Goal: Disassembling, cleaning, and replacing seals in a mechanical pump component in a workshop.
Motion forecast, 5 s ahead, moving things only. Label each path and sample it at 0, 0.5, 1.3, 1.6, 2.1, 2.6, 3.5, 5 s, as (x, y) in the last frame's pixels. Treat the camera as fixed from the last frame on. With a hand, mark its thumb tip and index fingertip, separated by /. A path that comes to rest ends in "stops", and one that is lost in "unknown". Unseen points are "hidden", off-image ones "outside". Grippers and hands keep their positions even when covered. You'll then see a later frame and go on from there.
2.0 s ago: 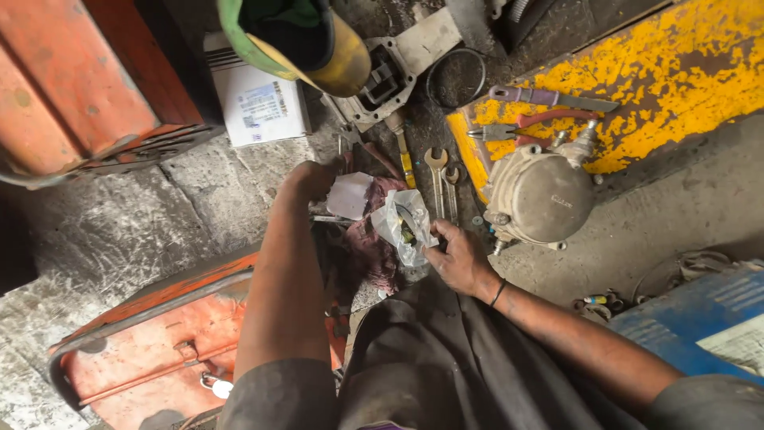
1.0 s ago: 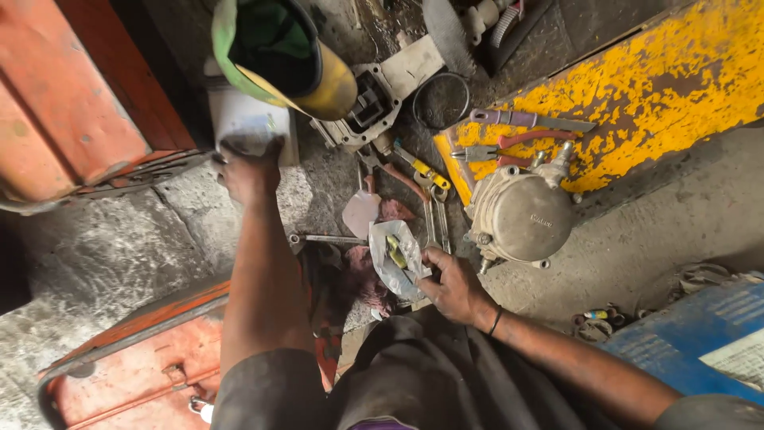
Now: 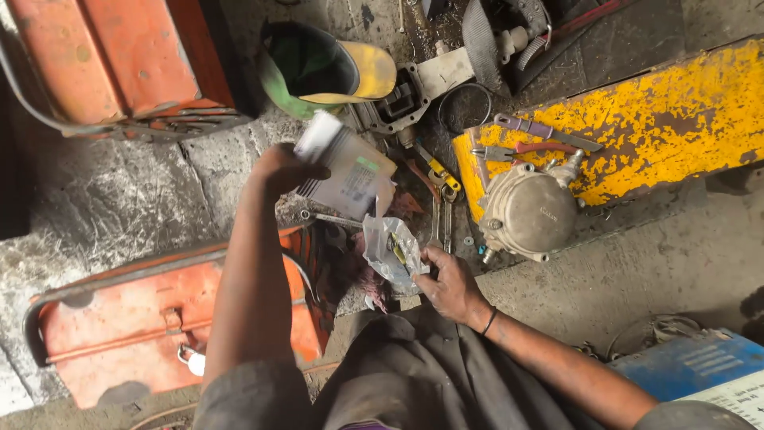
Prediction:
white cardboard box: (346, 170) (214, 254) (425, 326) (425, 305) (366, 425) outside outside (177, 424)
clear plastic bag of parts: (393, 252) (357, 381) outside outside outside outside outside hidden
left hand: (323, 175)/(299, 168) (227, 349)/(192, 333) (369, 411)/(370, 374) (356, 397)/(354, 366) outside outside outside outside
right hand: (414, 272)/(418, 261) (404, 379)/(407, 361) outside outside outside outside outside outside

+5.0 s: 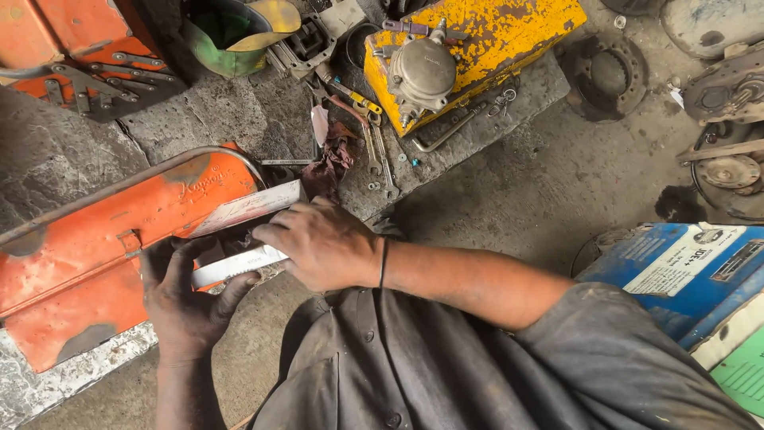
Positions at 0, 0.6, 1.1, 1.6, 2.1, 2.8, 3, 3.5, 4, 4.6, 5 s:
white cardboard box: (245, 236) (254, 221) (244, 210) (235, 208) (245, 217) (277, 215) (300, 202) (385, 21) (355, 25) (347, 18) (347, 18)
left hand: (255, 272)/(208, 239) (243, 238)/(221, 229) (246, 209)/(238, 216) (259, 213)/(231, 207) (253, 217)/(242, 213) (260, 201)/(262, 198) (293, 190)/(275, 175) (355, 175)/(346, 164) (390, 125)/(381, 115) (309, 53)/(320, 75) (320, 79)/(324, 96)
right hand: (288, 263)/(261, 232) (299, 243)/(288, 201) (304, 230)/(295, 191) (309, 230)/(296, 201) (312, 230)/(295, 204) (322, 240)/(305, 186) (348, 220)/(342, 172) outside outside outside outside

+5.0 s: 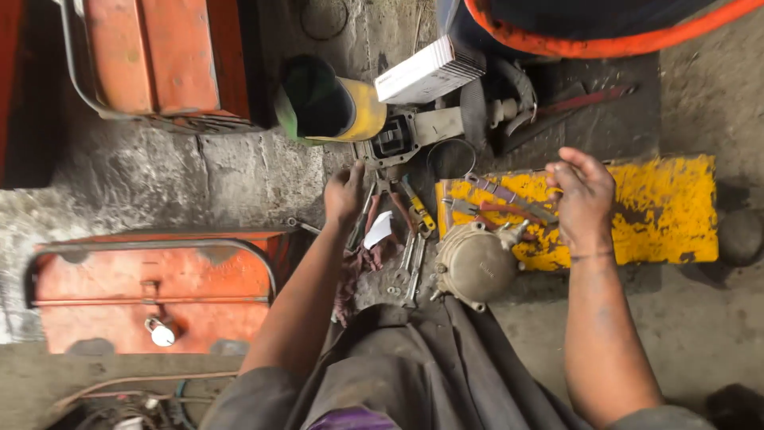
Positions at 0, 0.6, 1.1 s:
dirty pink rag: (356, 272) (339, 265) (311, 306)
left hand: (359, 170)/(359, 180) (345, 283)/(315, 257) (327, 334)/(327, 320)
right hand: (554, 170)/(559, 155) (350, 264)/(342, 252) (366, 308)/(363, 312)

